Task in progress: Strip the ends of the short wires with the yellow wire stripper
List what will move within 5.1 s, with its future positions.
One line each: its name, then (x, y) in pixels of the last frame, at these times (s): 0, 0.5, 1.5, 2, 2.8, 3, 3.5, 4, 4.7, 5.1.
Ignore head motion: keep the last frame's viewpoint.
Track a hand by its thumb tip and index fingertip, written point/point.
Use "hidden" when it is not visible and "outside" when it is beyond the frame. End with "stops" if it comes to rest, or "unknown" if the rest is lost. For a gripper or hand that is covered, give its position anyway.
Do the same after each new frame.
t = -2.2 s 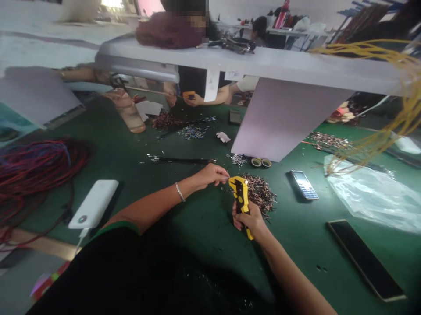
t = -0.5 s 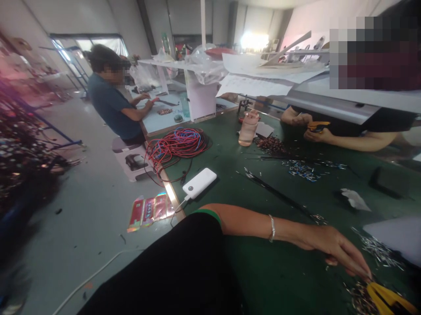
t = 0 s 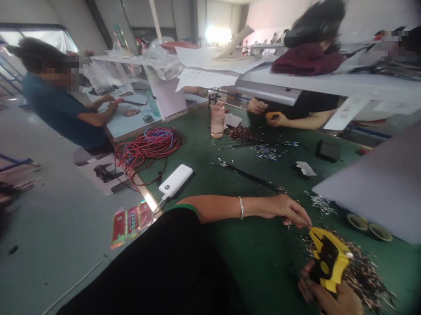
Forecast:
yellow wire stripper: (329, 258) (328, 264) (323, 259) (323, 254) (326, 245) (324, 242) (332, 243) (336, 245) (329, 250) (372, 264)
short black wires: (309, 227) (310, 225) (308, 220) (309, 216) (316, 211) (315, 210) (319, 212) (315, 210) (307, 214) (311, 213)
left hand: (309, 228)/(309, 227) (310, 227)/(310, 226) (310, 223)/(307, 221) (311, 219)/(308, 218) (314, 217)/(313, 209) (316, 218)/(315, 210) (320, 218)/(319, 210) (313, 214)/(310, 208) (307, 214)/(303, 212) (309, 213)/(308, 213)
right hand: (299, 270)/(307, 269) (299, 271)/(307, 269) (303, 272)/(307, 265) (309, 272)/(308, 260) (314, 269)/(316, 258) (316, 271)/(316, 258) (317, 268)/(321, 258) (319, 267)/(322, 256) (313, 270)/(314, 259) (338, 269)/(335, 257)

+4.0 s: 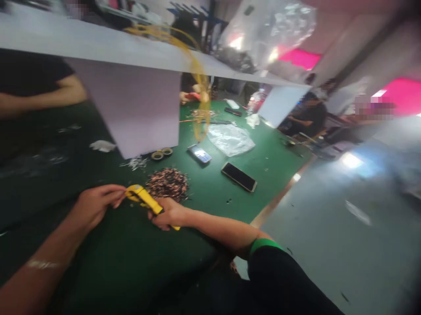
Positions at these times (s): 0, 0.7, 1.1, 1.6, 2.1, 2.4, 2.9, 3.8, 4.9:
yellow wire stripper: (148, 200) (152, 206) (161, 192) (166, 193) (166, 191) (169, 190) (164, 194) (158, 204) (158, 203)
short black wires: (126, 191) (128, 197) (125, 196) (147, 210) (144, 211) (133, 200) (122, 200) (132, 204) (125, 204)
left hand: (126, 196)/(124, 192) (125, 200)/(127, 198) (123, 199)/(125, 198) (144, 211)/(149, 214) (142, 213)/(147, 214) (128, 204)/(134, 205) (117, 202)/(122, 205) (127, 207)/(134, 206) (122, 209)/(128, 213)
right hand: (154, 226)/(150, 217) (156, 229)/(153, 221) (156, 216)/(153, 208) (159, 215)/(159, 208) (162, 214)/(161, 205) (163, 213)/(161, 205) (160, 220)/(153, 210) (154, 231)/(147, 220) (155, 231)/(146, 218)

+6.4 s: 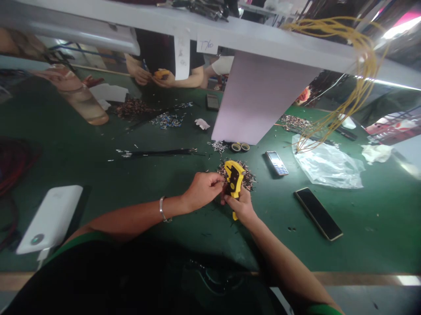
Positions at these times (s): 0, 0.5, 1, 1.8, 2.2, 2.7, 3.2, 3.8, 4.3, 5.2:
yellow wire stripper: (234, 182) (232, 182) (231, 180) (236, 180) (234, 181) (234, 184) (233, 184) (228, 187) (225, 185) (222, 181)
short black wires: (224, 182) (223, 183) (222, 179) (215, 165) (216, 166) (217, 168) (217, 169) (214, 169) (212, 167) (210, 164)
left hand: (219, 184)/(224, 189) (219, 184)/(223, 189) (219, 181)/(222, 185) (212, 166)/(214, 169) (214, 167)/(216, 169) (214, 169)/(217, 169) (214, 171)/(217, 171) (212, 172)/(216, 172) (212, 169)/(212, 169) (211, 166)/(210, 166)
right hand: (225, 197)/(226, 192) (223, 196)/(225, 193) (223, 194)/(225, 190) (230, 199)/(225, 189) (230, 203)/(224, 191) (230, 206)/(223, 193) (228, 205)/(222, 194) (224, 204)/(222, 197) (223, 204)/(220, 196) (223, 199)/(220, 190)

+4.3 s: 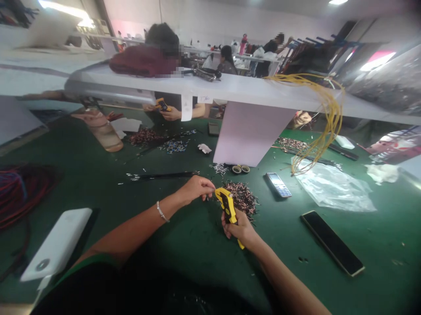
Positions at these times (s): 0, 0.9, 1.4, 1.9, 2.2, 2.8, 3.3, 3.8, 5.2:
yellow wire stripper: (228, 208) (225, 204) (224, 205) (225, 206) (224, 205) (223, 204) (224, 203) (223, 204) (240, 199)
short black wires: (215, 190) (213, 187) (213, 187) (213, 187) (212, 187) (212, 186) (212, 186) (212, 187) (221, 207)
left hand: (214, 191)/(215, 192) (214, 188)/(213, 189) (215, 189)/(213, 189) (215, 189)/(214, 190) (215, 189)/(214, 189) (213, 188)/(213, 188) (214, 188)/(213, 188) (214, 189)/(212, 189) (225, 206)/(226, 211)
right hand: (226, 228)/(223, 220) (226, 223)/(224, 213) (226, 224)/(223, 216) (225, 226)/(222, 217) (226, 225)/(222, 216) (223, 220)/(222, 215) (223, 222)/(221, 213) (225, 222)/(222, 213) (233, 216)/(233, 206)

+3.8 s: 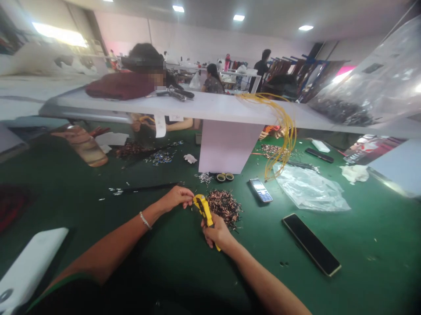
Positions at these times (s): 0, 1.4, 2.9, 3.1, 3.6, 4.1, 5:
yellow wire stripper: (205, 213) (219, 207) (218, 209) (217, 209) (217, 213) (215, 211) (213, 213)
short black wires: (193, 197) (201, 216) (196, 200) (199, 202) (192, 195) (192, 196) (196, 200)
left hand: (195, 198)/(194, 199) (205, 215)/(206, 220) (193, 202)/(197, 205) (193, 203)/(197, 207) (189, 197)/(192, 199) (189, 197)/(192, 200) (194, 201)/(195, 205)
right hand: (205, 231)/(203, 222) (213, 225)/(212, 214) (209, 229)/(208, 217) (207, 230)/(206, 216) (208, 230)/(205, 218) (204, 231)/(204, 214) (207, 235)/(201, 220)

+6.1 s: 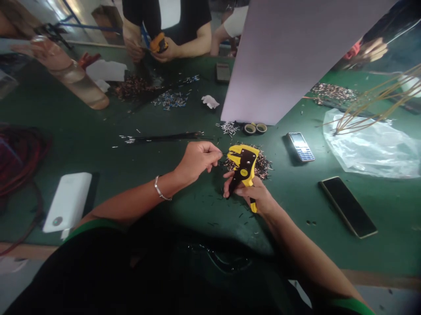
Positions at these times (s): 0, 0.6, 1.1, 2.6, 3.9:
short black wires: (222, 155) (225, 158) (225, 157) (229, 171) (230, 171)
left hand: (220, 155)/(220, 158) (221, 159)/(220, 164) (221, 157)/(219, 163) (229, 173)/(227, 178) (229, 172)/(226, 176)
right hand: (236, 193)/(226, 177) (232, 192)/(225, 178) (231, 192)/(225, 178) (230, 190)/(228, 183) (226, 183)/(231, 184)

